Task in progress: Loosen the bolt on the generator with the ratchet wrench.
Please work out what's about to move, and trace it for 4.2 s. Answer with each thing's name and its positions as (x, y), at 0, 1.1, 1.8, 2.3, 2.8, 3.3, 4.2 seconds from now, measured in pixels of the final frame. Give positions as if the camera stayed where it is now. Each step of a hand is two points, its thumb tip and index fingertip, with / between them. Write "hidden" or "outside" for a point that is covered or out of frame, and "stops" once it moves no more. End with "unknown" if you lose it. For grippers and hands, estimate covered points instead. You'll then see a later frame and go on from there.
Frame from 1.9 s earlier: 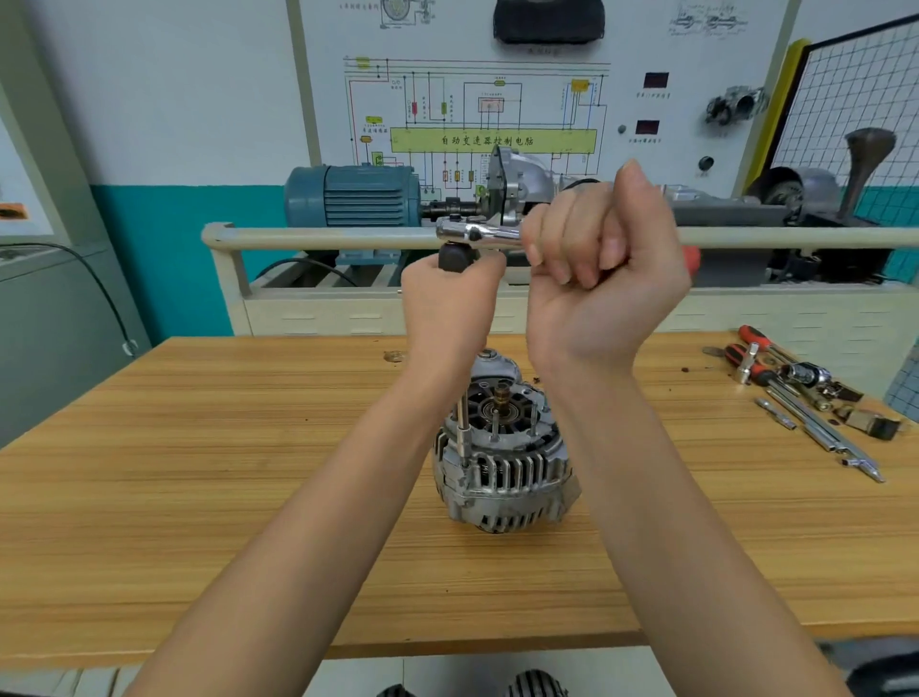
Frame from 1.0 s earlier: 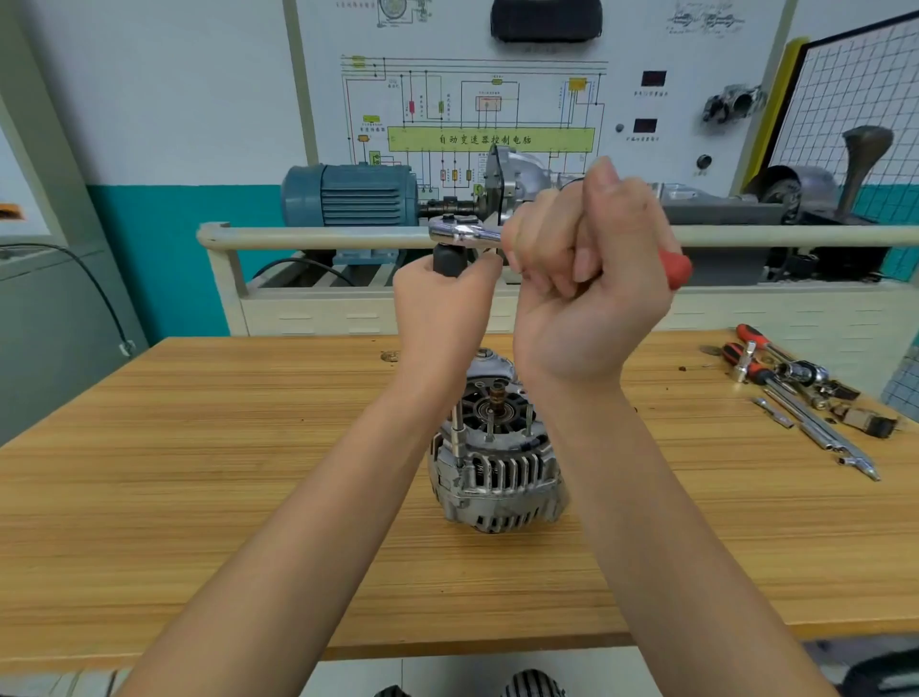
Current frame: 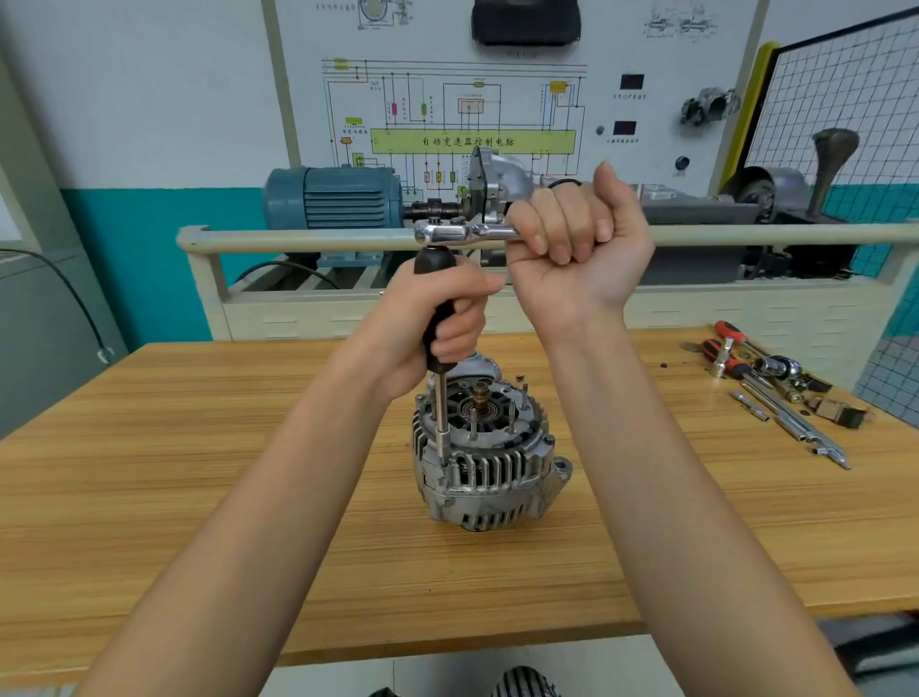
left hand: (498, 284)/(452, 308) (470, 272)/(438, 292) (490, 280)/(444, 300) (502, 291)/(456, 306) (472, 276)/(448, 289) (494, 284)/(443, 306) (474, 274)/(447, 295)
right hand: (592, 169)/(612, 241) (535, 168)/(564, 233) (580, 170)/(594, 253) (590, 173)/(607, 244) (520, 178)/(542, 251) (588, 171)/(606, 247) (541, 182)/(560, 260)

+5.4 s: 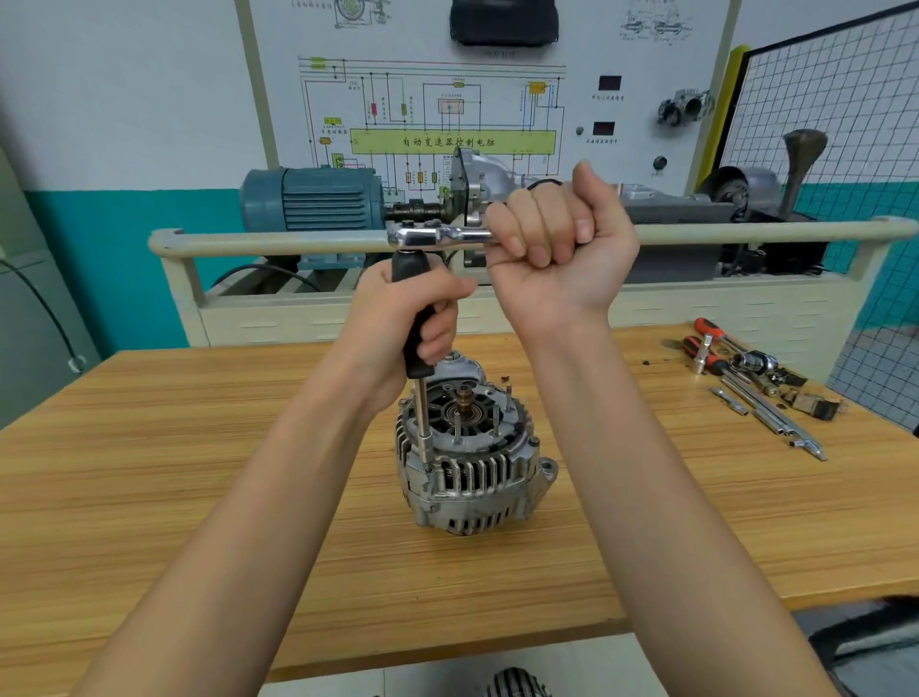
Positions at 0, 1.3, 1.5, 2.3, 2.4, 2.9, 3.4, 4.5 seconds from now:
red-handled ratchet wrench with black socket extension: (411, 246) (397, 245) (393, 244) (386, 245) (399, 247) (413, 244) (417, 243) (410, 244)
left hand: (475, 289)/(433, 310) (449, 281)/(421, 297) (465, 289)/(418, 310) (453, 289)/(413, 312) (461, 290)/(418, 319) (456, 280)/(429, 298) (482, 277)/(429, 299) (457, 276)/(426, 290)
right hand: (568, 170)/(589, 244) (486, 190)/(516, 264) (542, 158)/(566, 244) (538, 159)/(561, 240) (551, 168)/(570, 239) (517, 194)/(541, 274) (576, 184)/(590, 253) (508, 194)/(532, 277)

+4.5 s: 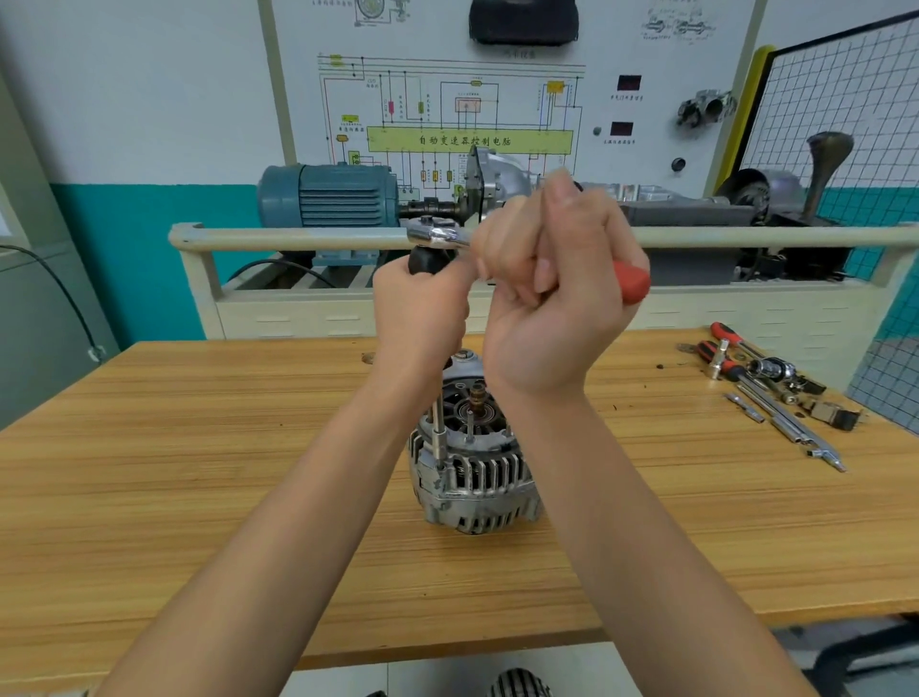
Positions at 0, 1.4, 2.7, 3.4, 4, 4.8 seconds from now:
left hand: (474, 274)/(444, 288) (476, 281)/(441, 293) (498, 289)/(454, 304) (476, 285)/(439, 296) (471, 285)/(441, 297) (498, 279)/(452, 305)
right hand: (531, 192)/(554, 275) (579, 172)/(594, 259) (591, 168)/(608, 249) (557, 168)/(585, 266) (564, 170)/(590, 268) (598, 183)/(611, 251)

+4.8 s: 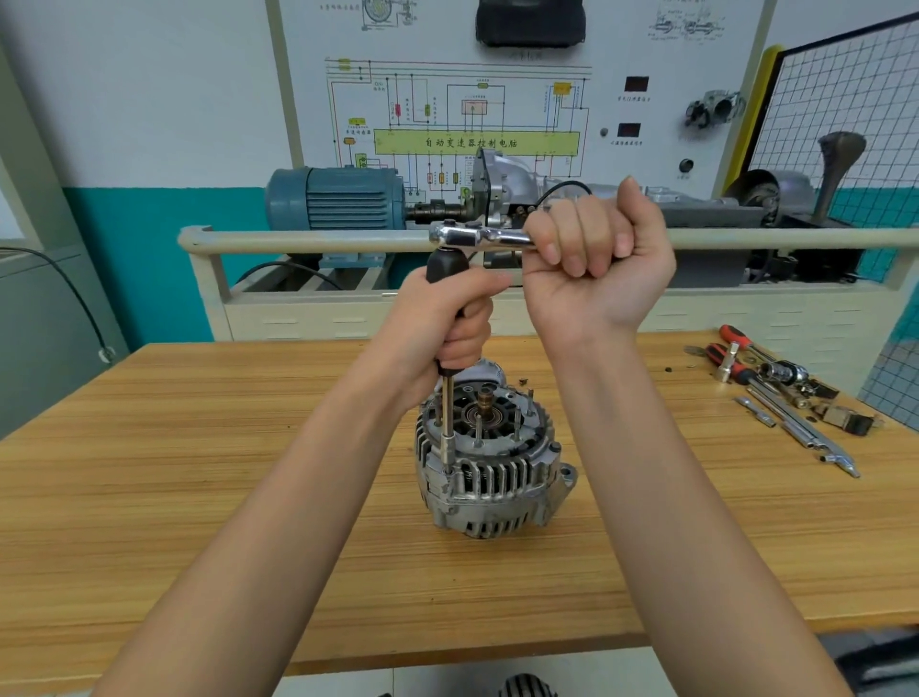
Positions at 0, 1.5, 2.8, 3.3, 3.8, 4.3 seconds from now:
red-handled ratchet wrench with black socket extension: (449, 244) (441, 243) (453, 244) (434, 247) (429, 244) (418, 243)
left hand: (507, 283)/(461, 309) (474, 280)/(450, 296) (511, 286)/(467, 307) (475, 281)/(452, 294) (491, 285)/(443, 303) (467, 268)/(443, 287)
right hand: (610, 186)/(623, 255) (548, 190)/(573, 257) (609, 185)/(624, 253) (551, 196)/(583, 289) (590, 171)/(605, 250) (524, 181)/(554, 233)

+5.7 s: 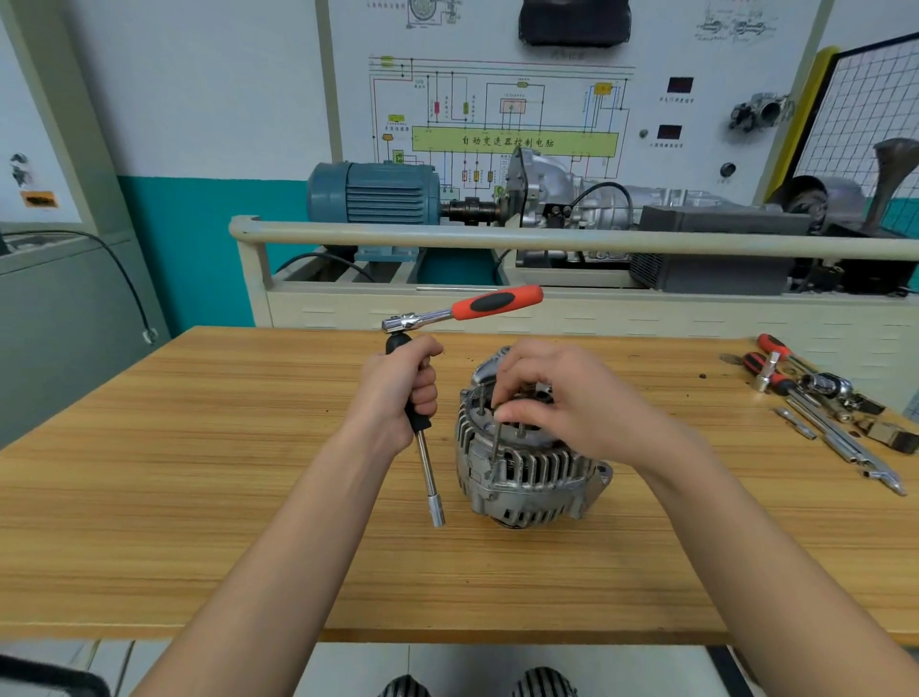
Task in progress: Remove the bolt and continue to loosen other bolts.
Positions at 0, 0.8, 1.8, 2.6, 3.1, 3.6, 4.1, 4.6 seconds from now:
red-handled ratchet wrench with black socket extension: (398, 331) (630, 275) (511, 230) (465, 319) (473, 329) (442, 278) (479, 254) (506, 257)
silver generator (alternator): (527, 448) (527, 448) (527, 448) (525, 450) (524, 458) (526, 463) (527, 475) (546, 480)
long thin metal bolt: (495, 440) (680, 426) hidden hidden hidden hidden hidden hidden
left hand: (443, 349)/(418, 357) (652, 303)/(650, 305) (543, 257)/(541, 260) (513, 347)/(494, 347) (510, 367)/(489, 362) (486, 305)/(460, 308) (513, 274)/(494, 292) (537, 275)/(515, 301)
right hand: (486, 412)/(488, 407) (658, 441)/(671, 434) (569, 361)/(545, 347) (542, 354)/(543, 332) (552, 371)/(549, 350) (548, 363)/(542, 357) (572, 371)/(567, 360) (578, 341)/(582, 304)

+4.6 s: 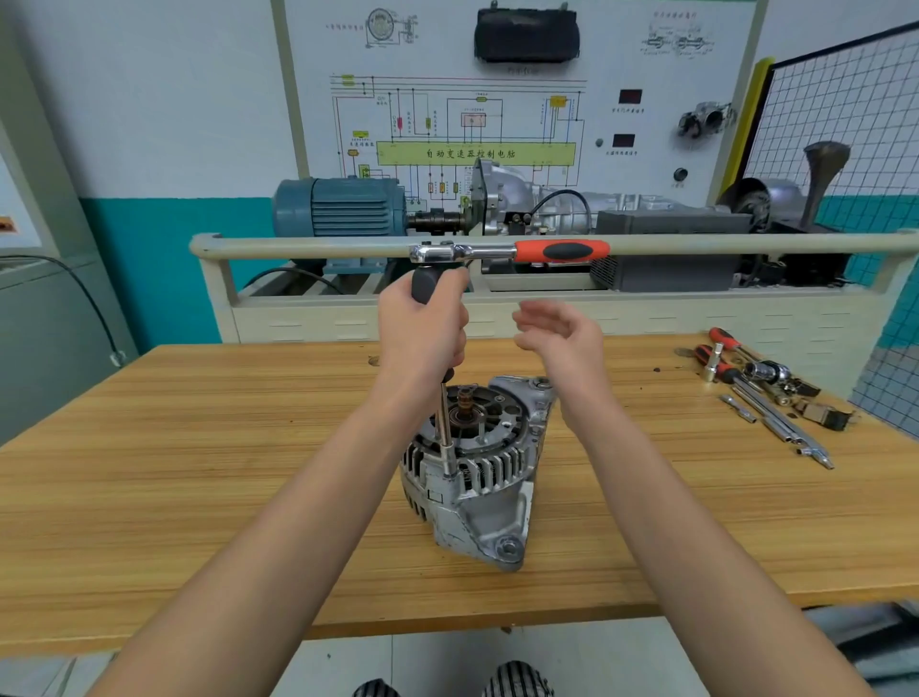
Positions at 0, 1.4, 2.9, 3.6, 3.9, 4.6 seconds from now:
red-handled ratchet wrench with black socket extension: (429, 262) (447, 271) (436, 257) (453, 256) (451, 255) (461, 260)
silver generator (alternator): (475, 467) (482, 465) (452, 414) (452, 414) (464, 426) (466, 427)
left hand: (462, 278)/(438, 302) (489, 415)/(482, 424) (478, 282)/(450, 284) (411, 277)/(447, 310) (444, 355)/(442, 363) (419, 286)/(457, 290)
right hand: (515, 338)/(517, 304) (583, 204)/(599, 273) (507, 210)/(514, 238) (563, 192)/(576, 254) (567, 192)/(580, 256) (543, 216)/(562, 259)

